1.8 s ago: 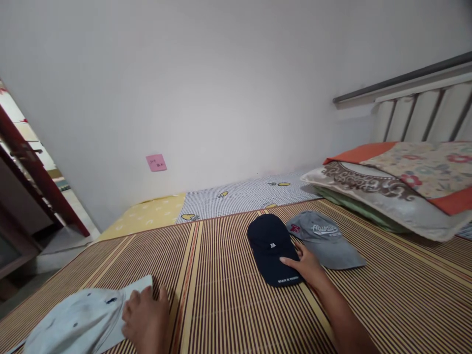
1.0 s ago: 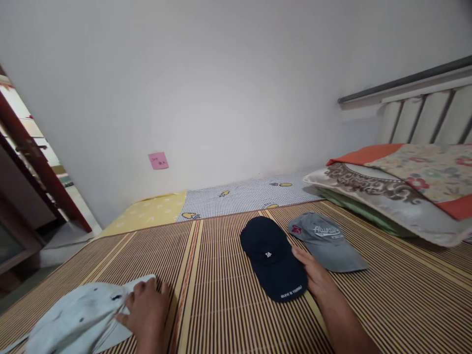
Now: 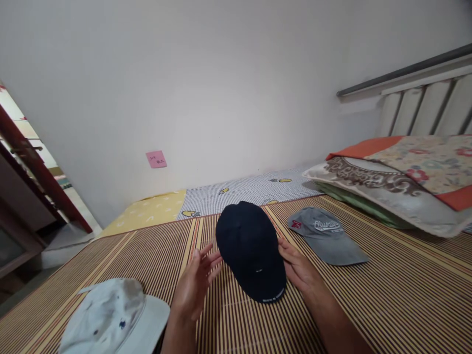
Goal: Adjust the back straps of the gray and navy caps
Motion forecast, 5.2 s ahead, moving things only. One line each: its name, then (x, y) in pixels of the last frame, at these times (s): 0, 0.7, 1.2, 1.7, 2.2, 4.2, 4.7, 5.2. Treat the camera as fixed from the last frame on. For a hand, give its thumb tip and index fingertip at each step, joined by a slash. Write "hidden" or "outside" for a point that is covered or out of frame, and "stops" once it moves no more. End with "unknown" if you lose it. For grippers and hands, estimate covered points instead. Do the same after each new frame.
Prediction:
navy baseball cap: (250, 249) (260, 286) (259, 310) (252, 312) (255, 314) (112, 295) (107, 318) (107, 318)
left hand: (194, 246)/(209, 244) (220, 274)/(224, 258) (242, 270)/(237, 271) (240, 267)/(236, 275) (211, 264)/(205, 262) (129, 291)/(127, 299) unknown
right hand: (277, 245)/(271, 237) (269, 249)/(267, 249) (274, 247)/(270, 241) (267, 252)/(250, 247) (271, 245)/(270, 256) (265, 258)/(261, 260) (261, 278)/(258, 274) outside

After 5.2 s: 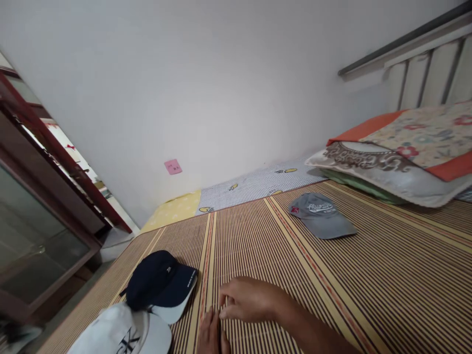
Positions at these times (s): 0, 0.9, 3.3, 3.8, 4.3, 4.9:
gray baseball cap with white lettering: (321, 214) (316, 214) outside outside outside hidden
left hand: (217, 332)/(220, 312) (216, 329)/(218, 310) outside unknown
right hand: (221, 322)/(222, 314) (333, 223)/(329, 222) outside unknown

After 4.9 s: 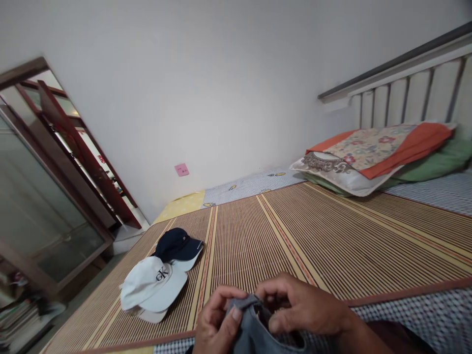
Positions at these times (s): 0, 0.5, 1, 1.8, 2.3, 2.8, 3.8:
gray baseball cap with white lettering: (260, 330) (283, 310) (277, 312) (286, 320) (283, 323) (276, 327) (287, 323)
left hand: (240, 304)/(240, 298) (269, 295)/(265, 308) (268, 288)/(263, 296) (272, 294)/(267, 305) (276, 295)/(265, 303) (269, 294)/(266, 303) (277, 304)/(268, 300)
right hand: (266, 334)/(257, 322) (275, 295)/(268, 286) (277, 292)/(266, 283) (280, 310)/(272, 296) (284, 310)/(277, 300) (283, 305)/(273, 302) (282, 280)/(281, 285)

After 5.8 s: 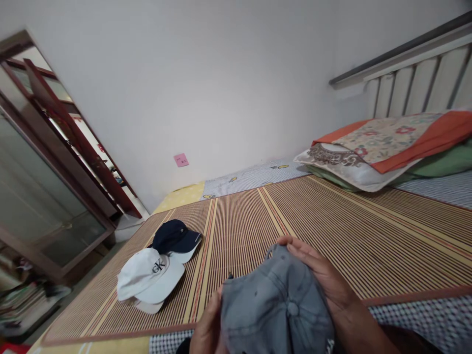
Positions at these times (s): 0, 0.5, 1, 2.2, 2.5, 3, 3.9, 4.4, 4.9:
gray baseball cap with white lettering: (274, 307) (267, 306) (264, 298) (276, 287) (201, 239) (187, 242) (169, 245) stops
right hand: (286, 246)/(280, 241) (275, 244)/(268, 238) (288, 239)/(284, 230) (293, 233)/(292, 225) (291, 250)/(289, 247) (289, 257)/(286, 255) (291, 259)/(285, 257) (349, 261)/(349, 245) (354, 267)/(356, 251)

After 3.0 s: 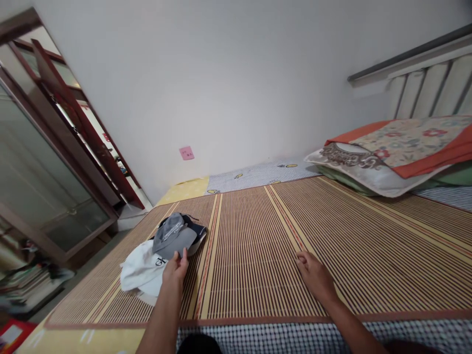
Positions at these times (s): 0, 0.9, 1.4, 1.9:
gray baseball cap with white lettering: (193, 237) (173, 239) stops
right hand: (299, 260)/(295, 257) (301, 262)/(294, 259) (364, 268)/(364, 252) (370, 275)/(371, 259)

